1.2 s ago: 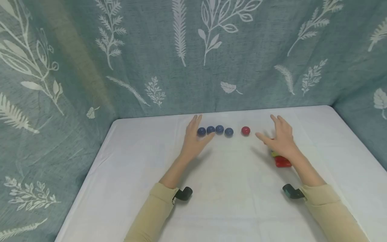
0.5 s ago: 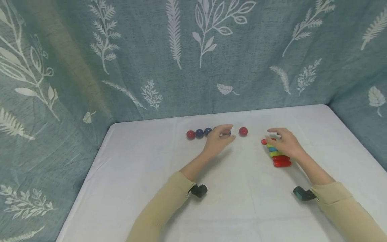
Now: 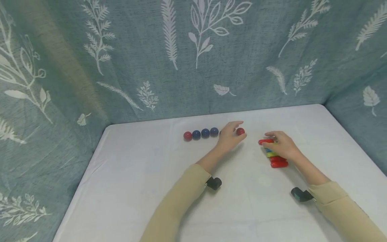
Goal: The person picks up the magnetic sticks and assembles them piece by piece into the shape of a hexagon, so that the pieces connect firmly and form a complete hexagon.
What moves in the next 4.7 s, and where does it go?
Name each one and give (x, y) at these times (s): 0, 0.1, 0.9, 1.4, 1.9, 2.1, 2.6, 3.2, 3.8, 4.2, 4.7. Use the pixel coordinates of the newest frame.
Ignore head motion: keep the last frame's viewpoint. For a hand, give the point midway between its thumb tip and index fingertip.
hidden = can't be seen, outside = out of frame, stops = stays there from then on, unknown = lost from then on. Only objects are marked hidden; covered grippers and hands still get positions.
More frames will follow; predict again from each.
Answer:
red magnetic ball: (240, 132) (240, 132) (244, 139) (242, 144) (233, 155) (228, 160) (210, 175) (199, 186) (199, 188) stops
red magnetic stick: (266, 142) (266, 142) (266, 142) (265, 142) (265, 141) (265, 141) (265, 141) (264, 141) (262, 141) (254, 144) (236, 160)
left hand: (235, 128) (236, 128) (239, 137) (236, 143) (226, 153) (222, 158) (206, 173) (195, 184) stops
right hand: (255, 138) (255, 139) (254, 140) (252, 141) (252, 141) (252, 142) (251, 142) (251, 142) (250, 141) (242, 145) (224, 161)

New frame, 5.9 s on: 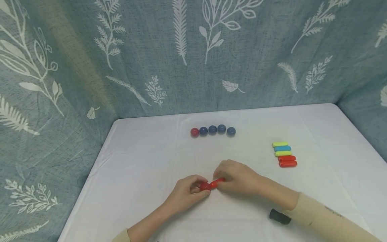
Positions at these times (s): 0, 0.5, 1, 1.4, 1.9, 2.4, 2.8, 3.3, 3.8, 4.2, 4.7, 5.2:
dark blue magnetic ball: (231, 132) (231, 132) (231, 132) (230, 138) (229, 160) (228, 172) (228, 173) stops
yellow magnetic stick: (280, 144) (280, 144) (280, 144) (280, 144) (280, 144) (280, 144) (280, 144) (280, 144) (280, 144) (279, 144) (277, 142) (247, 160)
left hand: (201, 185) (201, 186) (201, 186) (201, 185) (201, 184) (201, 185) (201, 185) (211, 176) stops
right hand: (208, 178) (225, 134) (222, 130) (221, 137) (219, 160) (219, 171) (218, 172) (219, 172) (237, 156) (269, 141) (263, 141) (235, 160)

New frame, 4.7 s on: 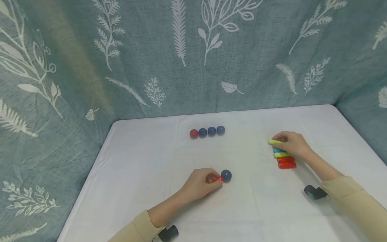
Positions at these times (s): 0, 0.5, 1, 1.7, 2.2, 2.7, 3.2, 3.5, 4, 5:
dark blue magnetic ball: (226, 175) (226, 175) (225, 176) (219, 173) (215, 174) (215, 174) (215, 175) (214, 175) (211, 174) hidden
yellow magnetic stick: (276, 143) (246, 161) (238, 170) (231, 170) (228, 171) stops
dark blue magnetic ball: (221, 130) (221, 130) (221, 130) (221, 130) (221, 130) (221, 130) (227, 140) (232, 153) (236, 165) (235, 167)
left hand: (213, 179) (212, 179) (212, 179) (217, 174) (213, 173) (213, 174) (213, 174) (213, 173) (210, 173) (225, 167)
right hand: (262, 142) (235, 161) (226, 170) (220, 171) (216, 132) (211, 130) (217, 139) (222, 152) (226, 166) (230, 165)

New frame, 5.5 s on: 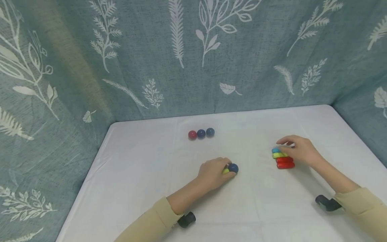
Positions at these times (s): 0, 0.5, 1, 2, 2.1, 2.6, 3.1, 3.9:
red magnetic ball: hidden hidden hidden (174, 193) (172, 194) (165, 196) stops
dark blue magnetic ball: (233, 169) (233, 168) (232, 168) (226, 169) (225, 169) (217, 170) hidden hidden
light blue magnetic stick: (279, 149) (276, 146) (251, 160) (237, 167) (234, 168) (227, 169) stops
dark blue magnetic ball: (210, 132) (210, 132) (210, 132) (210, 132) (210, 132) (210, 132) (210, 132) (223, 145)
left hand: (224, 167) (224, 167) (223, 167) (222, 167) (221, 168) (215, 169) stops
right hand: (267, 145) (263, 146) (239, 160) (227, 167) (226, 167) (211, 138) (201, 131) (212, 144)

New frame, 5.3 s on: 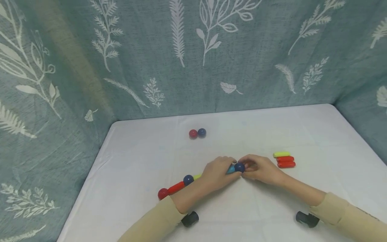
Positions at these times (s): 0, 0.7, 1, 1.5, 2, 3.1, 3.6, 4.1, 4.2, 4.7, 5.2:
red magnetic ball: (163, 194) (162, 195) (161, 195) (160, 195) (157, 196) (140, 200) (139, 199) (140, 200) (139, 199) (138, 199) (168, 199)
red magnetic stick: (176, 188) (175, 188) (174, 188) (173, 188) (170, 189) (153, 192) (152, 193) (153, 192) (152, 192) (152, 192) (174, 174)
dark blue magnetic ball: (188, 180) (188, 181) (187, 180) (185, 181) (182, 181) (165, 185) (165, 185) (165, 184) (165, 185) (164, 184) (181, 168)
yellow magnetic stick: (198, 176) (199, 176) (197, 176) (196, 176) (194, 177) (178, 180) (178, 180) (178, 180) (178, 180) (177, 179) (193, 162)
dark blue magnetic ball: hidden hidden hidden hidden hidden (190, 174) (189, 174) (189, 174) (189, 174) (187, 173) (203, 155)
light blue magnetic stick: (231, 170) (231, 170) (230, 170) (229, 170) (226, 170) hidden hidden hidden hidden hidden (214, 151)
dark blue magnetic ball: (239, 167) (239, 168) (238, 168) (237, 167) (233, 168) (217, 169) (216, 168) (216, 167) (216, 167) (215, 166) (223, 146)
yellow magnetic stick: (281, 154) (281, 154) (274, 153) (255, 164) (247, 167) (229, 167) (228, 166) (228, 165) (228, 165) (226, 164) (235, 145)
dark blue magnetic ball: (202, 133) (202, 133) (202, 133) (202, 133) (202, 133) (202, 133) (221, 141) (240, 160) (240, 160) (238, 161) (247, 142)
left hand: (229, 167) (230, 167) (229, 167) (229, 166) (226, 168) (215, 168) (216, 167) (216, 166) (216, 166) (213, 166) (173, 171)
right hand: (232, 167) (265, 153) (258, 153) (241, 164) (234, 167) (194, 132) (211, 142) (229, 161) (228, 162) (220, 164) (228, 145)

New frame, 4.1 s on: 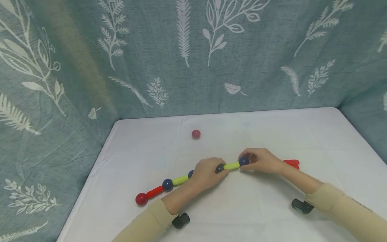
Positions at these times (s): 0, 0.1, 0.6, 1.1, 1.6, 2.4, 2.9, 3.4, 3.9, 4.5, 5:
red magnetic ball: (141, 199) (141, 199) (140, 199) (170, 199) (199, 200) (228, 197) (232, 195) (238, 196) stops
red magnetic stick: (155, 192) (154, 192) (154, 192) (176, 174) (198, 185) (220, 194) (223, 195) (228, 195) (224, 198) stops
dark blue magnetic ball: (167, 184) (167, 185) (166, 184) (184, 168) (197, 171) hidden hidden hidden (210, 200) stops
yellow magnetic stick: (180, 180) (180, 180) (179, 179) (195, 162) (203, 160) (204, 169) (200, 177) (201, 180) (204, 186) stops
dark blue magnetic ball: (192, 174) (191, 174) (189, 173) (206, 156) (208, 151) (204, 158) (198, 168) (199, 174) stops
light blue magnetic stick: hidden hidden hidden (216, 151) (217, 144) (212, 150) (202, 156) (201, 161) stops
dark blue magnetic ball: (220, 168) (219, 168) (218, 167) (227, 147) (226, 138) (217, 141) (205, 147) (203, 150) hidden hidden hidden
yellow magnetic stick: (232, 166) (231, 166) (230, 165) (239, 146) (237, 141) (229, 142) (216, 144) stops
dark blue magnetic ball: (244, 161) (243, 162) (241, 162) (250, 144) (247, 140) (240, 141) (228, 142) (226, 144) stops
left hand: (219, 167) (219, 167) (216, 167) (175, 171) (192, 181) (218, 196) (221, 195) (229, 190) (217, 143) stops
right hand: (232, 162) (231, 163) (223, 165) (231, 146) (230, 141) (222, 142) (212, 144) (211, 145) (247, 148) (275, 157) (272, 159)

